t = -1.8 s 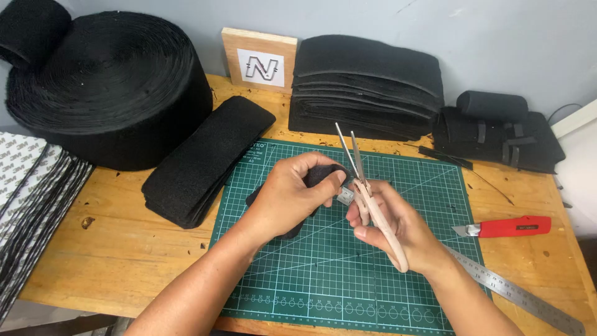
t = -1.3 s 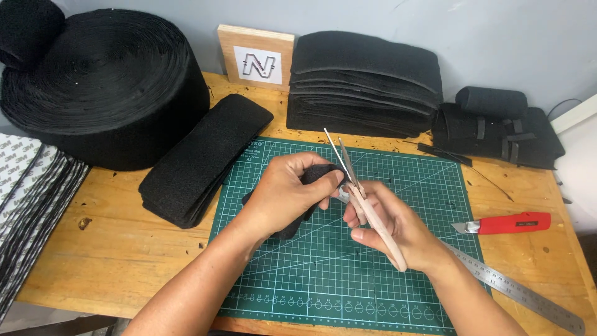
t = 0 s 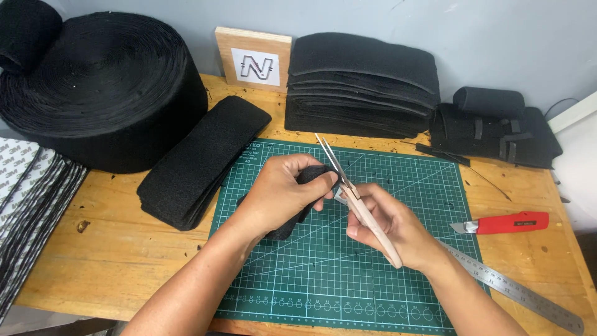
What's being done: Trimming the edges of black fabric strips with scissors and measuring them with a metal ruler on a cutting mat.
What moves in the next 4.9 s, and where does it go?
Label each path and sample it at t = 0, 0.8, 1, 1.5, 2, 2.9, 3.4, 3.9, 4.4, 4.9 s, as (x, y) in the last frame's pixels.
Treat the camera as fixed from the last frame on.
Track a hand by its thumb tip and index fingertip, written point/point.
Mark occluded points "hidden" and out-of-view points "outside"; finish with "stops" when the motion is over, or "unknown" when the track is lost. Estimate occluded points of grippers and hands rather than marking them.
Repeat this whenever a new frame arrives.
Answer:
scissors with pale pink handles: (353, 198) (354, 199) (353, 199) (352, 198) (351, 197) (402, 166) (434, 154) (425, 156) (419, 155) (416, 155)
black fabric strip: (298, 198) (299, 198) (299, 198) (298, 198) (298, 197) (333, 202) (333, 234) (333, 225) (334, 229) (333, 232)
left hand: (338, 179)/(338, 184) (340, 179)/(338, 184) (339, 179)/(338, 185) (338, 179)/(337, 185) (337, 178)/(336, 184) (344, 168)/(347, 160) (348, 173)/(352, 167) (339, 166)/(343, 159) (337, 167)/(342, 157) (335, 164)/(336, 148)
right hand: (347, 231)/(343, 198) (344, 233)/(340, 198) (346, 234)/(341, 199) (346, 231)/(343, 200) (345, 226)/(344, 199) (370, 203)/(387, 170) (392, 182)/(418, 156) (383, 186)/(406, 156) stops

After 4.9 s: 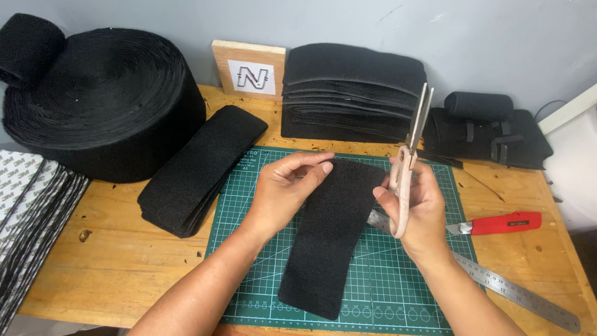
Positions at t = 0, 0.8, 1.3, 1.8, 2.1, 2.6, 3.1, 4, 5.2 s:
scissors with pale pink handles: (408, 159) (404, 158) (397, 164) (382, 170) (385, 170) (396, 166) (403, 161) (393, 166) (372, 174)
black fabric strip: (329, 235) (339, 216) (343, 216) (330, 218) (331, 218) (335, 225) (339, 233) (335, 240) (334, 231)
left hand: (329, 168)/(330, 153) (331, 170)/(336, 167) (348, 185)/(349, 167) (320, 157)/(327, 148) (316, 158)/(315, 139) (326, 163)/(329, 150) (330, 174)/(331, 158) (329, 175)/(324, 174) (343, 185)/(342, 175)
right hand: (375, 190)/(396, 161) (373, 190)/(397, 162) (367, 194)/(387, 164) (361, 199)/(377, 172) (362, 200)/(379, 172) (367, 198)/(386, 169) (372, 193)/(393, 166) (365, 197)/(385, 169) (354, 203)/(369, 173)

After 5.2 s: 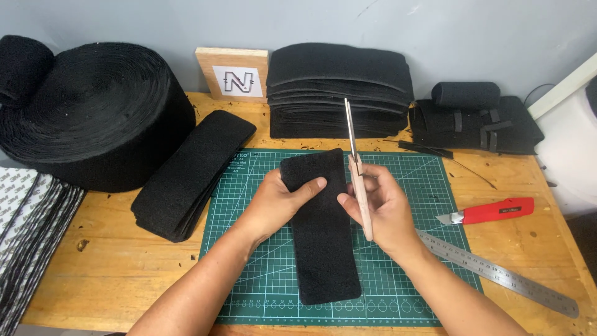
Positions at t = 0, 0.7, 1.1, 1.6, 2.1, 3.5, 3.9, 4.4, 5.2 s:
scissors with pale pink handles: (356, 169) (396, 151) (387, 153) (389, 151) (378, 157) (378, 158) (371, 161) (377, 155) (372, 160)
black fabric strip: (321, 227) (318, 246) (321, 248) (317, 245) (312, 248) (311, 250) (309, 254) stops
left hand: (327, 181)/(327, 171) (333, 185)/(333, 183) (332, 192)/(334, 191) (321, 173)/(332, 158) (326, 173)/(338, 162) (329, 182)/(337, 171) (332, 186)/(338, 173) (325, 180)/(332, 166) (327, 181)/(335, 169)
right hand: (340, 199)/(354, 168) (361, 180)/(377, 149) (357, 187)/(375, 155) (361, 184)/(378, 155) (350, 190)/(367, 158) (352, 191)/(367, 157) (348, 195)/(362, 162) (353, 182)/(365, 158) (347, 192)/(362, 162)

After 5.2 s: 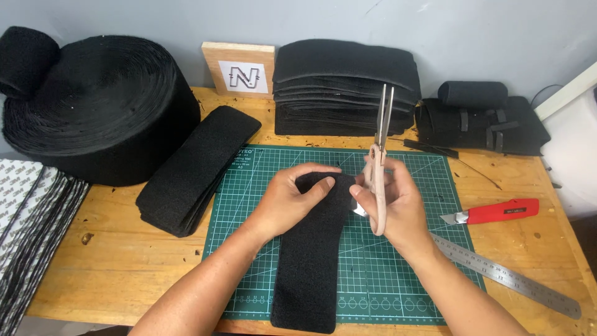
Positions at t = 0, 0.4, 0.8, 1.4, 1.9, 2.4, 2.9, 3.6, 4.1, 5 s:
scissors with pale pink handles: (379, 159) (392, 153) (381, 156) (353, 171) (354, 173) (370, 164) (371, 166) (364, 166) (348, 178) (341, 188)
black fabric strip: (311, 249) (317, 243) (301, 230) (297, 227) (285, 230) (316, 257) (319, 252) (316, 249) (301, 236) (306, 235)
left hand: (333, 179)/(341, 167) (326, 173)/(333, 160) (318, 161)/(322, 150) (318, 164)/(323, 161) (311, 163)/(318, 162) (325, 191)/(323, 177) (332, 185)/(334, 174) (334, 186)/(331, 176) (318, 167)/(310, 158) (320, 167)/(312, 158)
right hand: (353, 190)/(368, 160) (360, 187)/(380, 154) (356, 191)/(372, 159) (342, 206)/(349, 176) (346, 207)/(351, 175) (349, 199)/(361, 165) (349, 199)/(361, 165) (346, 199)/(357, 167) (337, 210)/(340, 180) (335, 217)/(332, 189)

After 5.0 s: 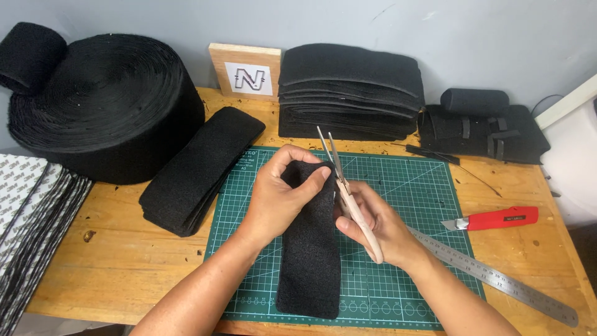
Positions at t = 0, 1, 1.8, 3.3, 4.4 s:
scissors with pale pink handles: (344, 191) (343, 191) (342, 190) (344, 189) (399, 157)
black fabric strip: (310, 238) (312, 237) (312, 239) (312, 238) (330, 235)
left hand: (325, 171)/(317, 162) (325, 171)/(317, 162) (326, 172)/(318, 162) (326, 172)/(319, 163) (336, 178)/(340, 175)
right hand: (338, 220)/(335, 192) (336, 219)/(336, 191) (337, 219)/(336, 191) (336, 216)/(336, 193) (366, 187)/(385, 162)

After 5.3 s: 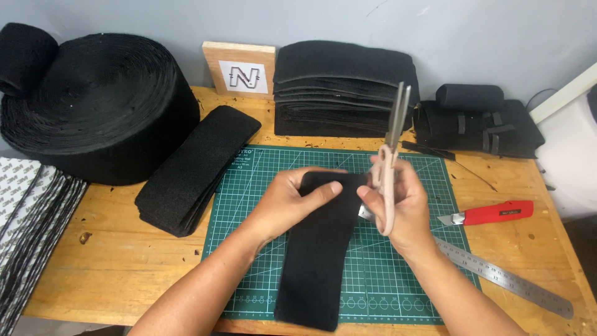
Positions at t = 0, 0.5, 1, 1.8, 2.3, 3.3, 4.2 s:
scissors with pale pink handles: (389, 157) (382, 165) (376, 167) (347, 192) (345, 194) (341, 195) (338, 195)
black fabric strip: (316, 248) (315, 249) (312, 242) (283, 236) stops
left hand: (340, 187)/(345, 174) (337, 185)/(340, 174) (342, 190)/(340, 173) (323, 174)/(317, 164) (322, 175)/(312, 155) (322, 175)/(317, 148) (321, 174)/(316, 148)
right hand: (357, 189)/(373, 159) (355, 193)/(370, 163) (349, 195)/(363, 163) (346, 224)/(337, 190) (345, 226)/(332, 192) (340, 226)/(329, 195) (338, 224)/(330, 195)

